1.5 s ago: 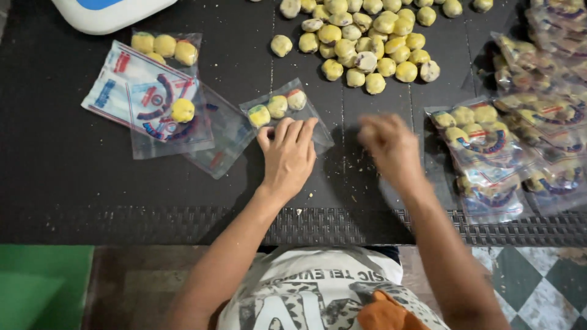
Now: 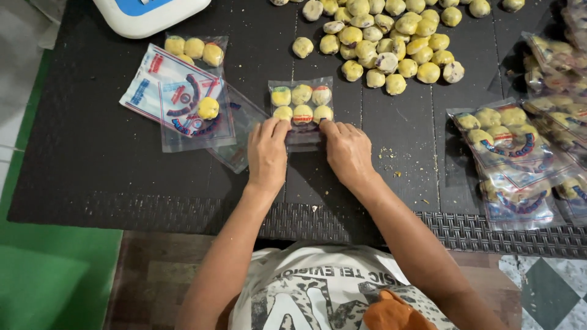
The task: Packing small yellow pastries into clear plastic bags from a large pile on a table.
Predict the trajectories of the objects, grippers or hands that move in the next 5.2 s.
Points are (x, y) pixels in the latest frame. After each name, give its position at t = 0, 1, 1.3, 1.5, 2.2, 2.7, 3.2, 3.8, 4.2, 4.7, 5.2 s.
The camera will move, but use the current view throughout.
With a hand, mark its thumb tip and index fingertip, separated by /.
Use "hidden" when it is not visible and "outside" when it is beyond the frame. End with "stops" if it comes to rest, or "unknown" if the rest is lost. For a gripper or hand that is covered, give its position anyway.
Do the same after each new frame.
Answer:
clear printed plastic bag: (301, 112) (445, 114) (490, 115) (493, 106) stops
clear printed plastic bag: (197, 116) (195, 121) (191, 110) (198, 118) (199, 110) (246, 127) (259, 95) (310, 106) (313, 109) (323, 124) (321, 120)
round yellow pastry: (352, 70) (352, 70) (352, 70) (352, 70) (352, 70) (352, 70) (352, 70) (354, 134) hidden hidden hidden
round yellow pastry: (375, 78) (375, 78) (375, 78) (375, 78) (375, 78) (375, 78) (375, 78) (375, 78) (375, 78) (357, 142) (335, 126)
left hand: (289, 132)/(288, 130) (195, 110)/(196, 113) (217, 127)/(206, 124) (224, 136)/(216, 130) (205, 141)/(210, 132) (257, 128)/(243, 133) (263, 106)/(262, 112) (319, 135)/(318, 121) (325, 139)/(331, 116) (328, 135)/(331, 115) (340, 137)/(336, 114)

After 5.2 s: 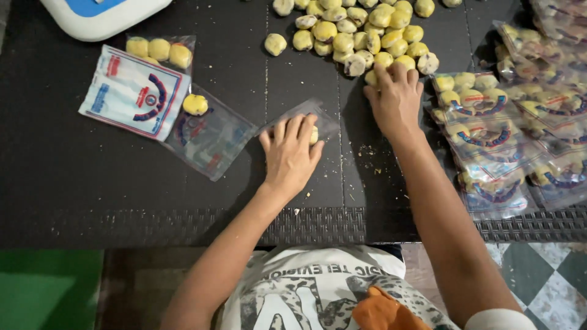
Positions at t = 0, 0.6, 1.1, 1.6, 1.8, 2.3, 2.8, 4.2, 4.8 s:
clear printed plastic bag: (298, 128) (297, 128) (287, 121) (282, 104) (279, 99) (278, 109) (277, 106) (271, 108) (256, 110)
round yellow pastry: hidden hidden hidden (258, 86) (254, 84) (239, 110) stops
round yellow pastry: (312, 135) hidden hidden (265, 94) stops
round yellow pastry: (374, 78) (326, 138) (309, 115) (301, 83) (297, 78) (279, 86) stops
round yellow pastry: (383, 60) (383, 89) (383, 89) (383, 89) (383, 89) (371, 112) hidden hidden hidden
round yellow pastry: hidden hidden hidden hidden hidden hidden hidden (331, 136) (295, 128)
left hand: (319, 142)/(313, 118) (313, 138)/(316, 118) (290, 131)/(295, 121) (263, 125)/(270, 104) (264, 128)/(268, 101) (304, 128)/(301, 106) (306, 128)/(303, 105) (308, 126)/(307, 113) (286, 137)/(286, 122)
right hand: (367, 91)/(377, 69) (324, 154)/(340, 122) (314, 132)/(318, 130) (314, 127)/(305, 98) (313, 128)/(303, 93) (369, 118)/(374, 99) (351, 68)/(364, 44) (319, 146)/(346, 135) (292, 146)/(305, 123)

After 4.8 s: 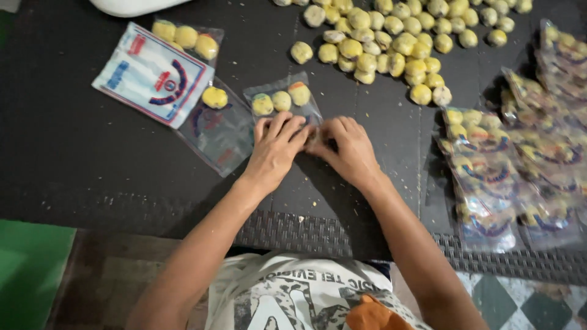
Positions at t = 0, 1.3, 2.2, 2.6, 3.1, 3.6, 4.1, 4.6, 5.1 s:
clear printed plastic bag: (284, 112) (329, 139) (472, 119) (475, 103) stops
clear printed plastic bag: (153, 76) (153, 76) (154, 72) (152, 70) (143, 91) (251, 100) (276, 106) (292, 107) (296, 108)
round yellow pastry: (302, 52) (302, 52) (302, 52) (302, 52) (302, 52) (302, 52) (309, 85) (321, 125) hidden
round yellow pastry: hidden hidden hidden hidden hidden (333, 49) (327, 61) (324, 67) (324, 67)
left hand: (304, 143)/(307, 129) (285, 137)/(294, 135) (181, 104)/(176, 105) (177, 97)/(174, 99) (184, 93)/(167, 98) (248, 101)/(232, 108) (286, 135)/(287, 115) (319, 131)/(313, 111) (300, 136)/(312, 114)
right hand: (307, 152)/(324, 133) (343, 148)/(336, 146) (462, 129)/(466, 112) (322, 169)/(324, 167) (324, 161)/(325, 159) (286, 123)/(287, 123) (303, 94)/(306, 72) (325, 123)/(331, 122) (354, 78)/(357, 65)

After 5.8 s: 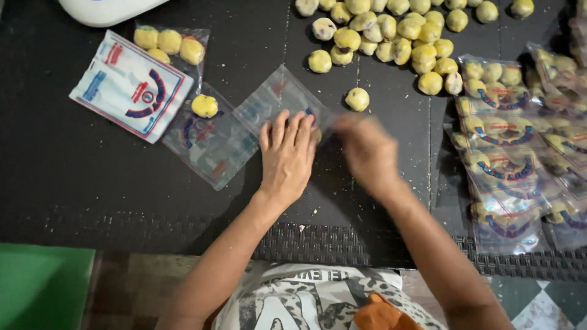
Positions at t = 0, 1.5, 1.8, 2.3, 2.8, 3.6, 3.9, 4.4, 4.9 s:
clear printed plastic bag: (284, 110) (286, 110) (285, 113) (292, 115) (304, 133) (308, 131) (293, 130) (297, 134) (280, 122)
round yellow pastry: hidden (269, 122) (268, 109) hidden hidden hidden hidden (258, 126) (258, 126)
round yellow pastry: (315, 135) (291, 114) (279, 111) stops
round yellow pastry: (358, 99) (313, 124) (307, 105) (314, 117) (325, 128) hidden hidden (297, 101) (297, 101)
left hand: (313, 139)/(311, 116) (284, 137)/(291, 128) (274, 131)/(274, 122) (305, 116)/(315, 101) (313, 125)/(312, 124) (273, 149)/(280, 137) (274, 153)/(278, 160) (288, 159)/(299, 141) (279, 150)/(288, 123)
right hand: (346, 133)/(336, 126) (322, 137)/(321, 136) (323, 134)/(315, 116) (325, 153)/(316, 132) (331, 159)/(329, 154) (306, 139)/(295, 120) (284, 129)/(282, 113) (336, 147)/(328, 123) (317, 73)/(314, 40)

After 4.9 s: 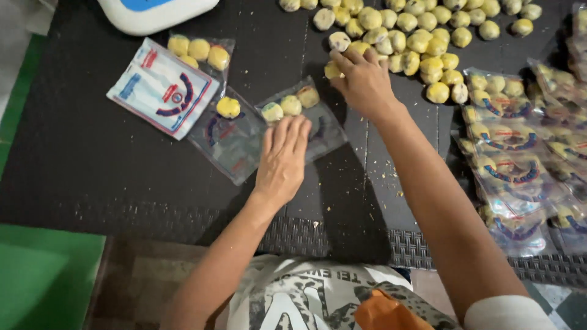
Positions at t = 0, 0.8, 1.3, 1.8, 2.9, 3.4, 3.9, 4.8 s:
clear printed plastic bag: (301, 121) (317, 124) (315, 125) (311, 124) (304, 128) (298, 122) (311, 126) (313, 120)
round yellow pastry: (334, 70) (331, 141) hidden hidden hidden hidden hidden hidden
round yellow pastry: (437, 93) (437, 93) (380, 148) (335, 143) hidden hidden hidden hidden
round yellow pastry: hidden hidden hidden hidden (345, 154) (332, 136) (334, 134) hidden
left hand: (299, 147)/(309, 122) (331, 144)/(331, 124) (328, 145)/(332, 124) (331, 145)/(330, 128) (329, 151)/(335, 144) (322, 147)/(332, 135) (327, 135)/(336, 117) (318, 144)/(321, 121)
right hand: (334, 80)/(332, 51) (399, 115)/(400, 109) (380, 157)/(390, 143) (376, 78)/(376, 85) (354, 165)/(352, 149) (339, 145)/(339, 129) (344, 151)/(343, 149) (330, 144)/(331, 125)

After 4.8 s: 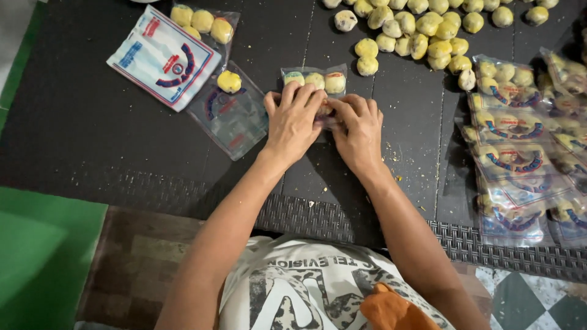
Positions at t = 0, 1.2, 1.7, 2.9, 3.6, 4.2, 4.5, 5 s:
clear printed plastic bag: (314, 97) (315, 99) (317, 97) (320, 105) (315, 95) (304, 92) (301, 95) (304, 101)
round yellow pastry: hidden hidden hidden (388, 149) (413, 133) stops
round yellow pastry: hidden hidden hidden outside outside outside (337, 23) (320, 140)
left hand: (317, 123)/(322, 98) (297, 124)/(292, 103) (274, 116)/(276, 113) (344, 128)/(354, 95) (324, 118)/(335, 97) (315, 107)/(322, 91) (314, 111)/(320, 91) (317, 117)/(313, 106)
right hand: (330, 123)/(331, 103) (334, 123)/(343, 119) (293, 124)/(290, 103) (382, 152)/(394, 143) (396, 29)/(393, 15) outside (341, 24)/(351, 8) (315, 152)/(334, 141)

